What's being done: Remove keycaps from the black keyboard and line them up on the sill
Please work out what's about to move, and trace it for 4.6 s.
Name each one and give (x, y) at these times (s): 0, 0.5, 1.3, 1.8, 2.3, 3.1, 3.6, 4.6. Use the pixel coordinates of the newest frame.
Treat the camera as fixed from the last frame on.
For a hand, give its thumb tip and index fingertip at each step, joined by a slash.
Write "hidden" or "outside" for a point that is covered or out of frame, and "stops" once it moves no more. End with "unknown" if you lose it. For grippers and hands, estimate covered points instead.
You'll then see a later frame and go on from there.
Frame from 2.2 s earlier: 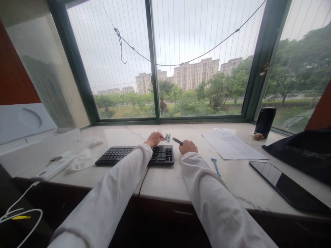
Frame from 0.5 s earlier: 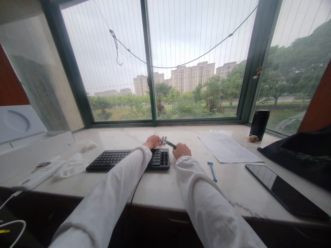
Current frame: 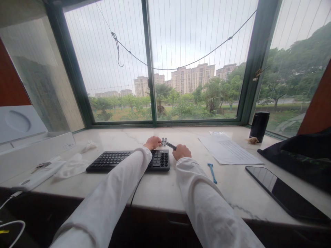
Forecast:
dark-handled prying tool: (171, 145) (172, 145) (174, 133) (171, 138) (169, 138) (171, 137) (170, 137) (168, 137)
left hand: (161, 145)/(162, 144) (161, 142)/(161, 141) (158, 154)/(159, 153) stops
right hand: (175, 151)/(176, 151) (175, 149)/(176, 150) (168, 131)/(167, 137) (165, 135)/(166, 142) stops

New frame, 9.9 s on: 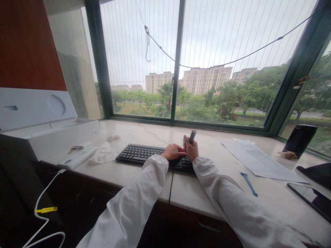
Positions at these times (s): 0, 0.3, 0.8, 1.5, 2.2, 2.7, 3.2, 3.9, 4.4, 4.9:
dark-handled prying tool: (192, 138) (199, 134) (193, 146) (193, 142) (192, 141) (192, 141) (192, 141) (192, 140) (194, 148) (193, 148)
small black keycap: hidden hidden (187, 152) (187, 148) (187, 147) (185, 146) (186, 146) (186, 146) (177, 141) (182, 136)
left hand: (186, 154)/(184, 153) (187, 154)/(185, 153) (186, 152)/(186, 152) (188, 152)/(187, 147) (188, 151)/(185, 146) (184, 148)/(187, 141) (184, 148)/(187, 142) (187, 149)/(186, 146) (179, 142)/(177, 141) (181, 138)/(181, 138)
right hand: (185, 136)/(186, 144) (191, 132)/(193, 140) (191, 154)/(192, 152) (188, 150)/(188, 149) (186, 147)/(187, 148) (185, 148)/(187, 149) (185, 147)/(187, 148) (186, 144)/(189, 148) (200, 152)/(200, 151) (200, 152)/(198, 151)

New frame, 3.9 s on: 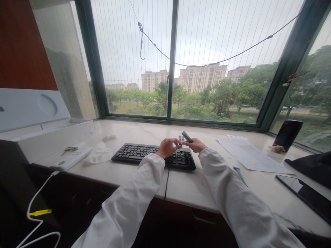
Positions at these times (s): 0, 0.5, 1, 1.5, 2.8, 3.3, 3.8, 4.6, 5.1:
dark-handled prying tool: (188, 138) (190, 146) (188, 146) (187, 147) hidden (199, 135) (200, 137) (191, 137) (190, 137)
small black keycap: (181, 144) (172, 139) (177, 135) stops
left hand: (182, 147)/(181, 144) (174, 140)/(173, 139) (177, 136)/(177, 136) (177, 137)/(177, 136) (182, 152)/(181, 150) (185, 155)/(183, 153) (185, 157)/(182, 152) (185, 156)/(182, 152) (182, 154)/(182, 152)
right hand: (182, 142)/(184, 146) (195, 150)/(196, 149) (195, 149)/(194, 148) (192, 150)/(192, 148) unknown

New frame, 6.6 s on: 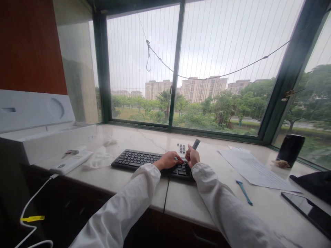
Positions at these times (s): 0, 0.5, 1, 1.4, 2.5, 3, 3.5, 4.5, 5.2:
dark-handled prying tool: (194, 146) (191, 146) (184, 148) (184, 149) hidden (189, 145) (188, 145) (185, 146) (188, 151)
small black keycap: hidden hidden hidden hidden (185, 166) (181, 150) (180, 149) (182, 149) (177, 151)
left hand: (182, 162)/(183, 162) (182, 162)/(183, 162) (182, 163)/(181, 162) (181, 163)/(180, 162) (188, 169)/(187, 164) (181, 146)/(182, 154) (178, 144)/(180, 153) (182, 150)/(182, 148) (178, 152)/(178, 149)
right hand: (188, 144)/(192, 151) (184, 146)/(188, 152) (177, 152)/(183, 155) (177, 153)/(183, 157) unknown

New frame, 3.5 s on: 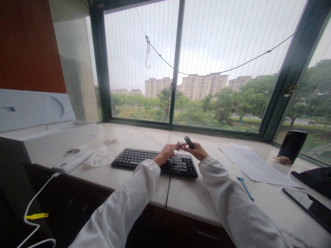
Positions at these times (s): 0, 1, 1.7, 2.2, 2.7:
dark-handled prying tool: (189, 143) (186, 143) (189, 149) (197, 150) (195, 152)
left hand: (179, 142)/(181, 150) (183, 148)/(183, 145) (179, 149)/(178, 147) (176, 147)/(176, 145) (179, 144)/(179, 143)
right hand: (182, 148)/(181, 146) (179, 149)/(182, 146) (192, 154)/(193, 152) (198, 156)/(200, 154) (199, 156)/(198, 154)

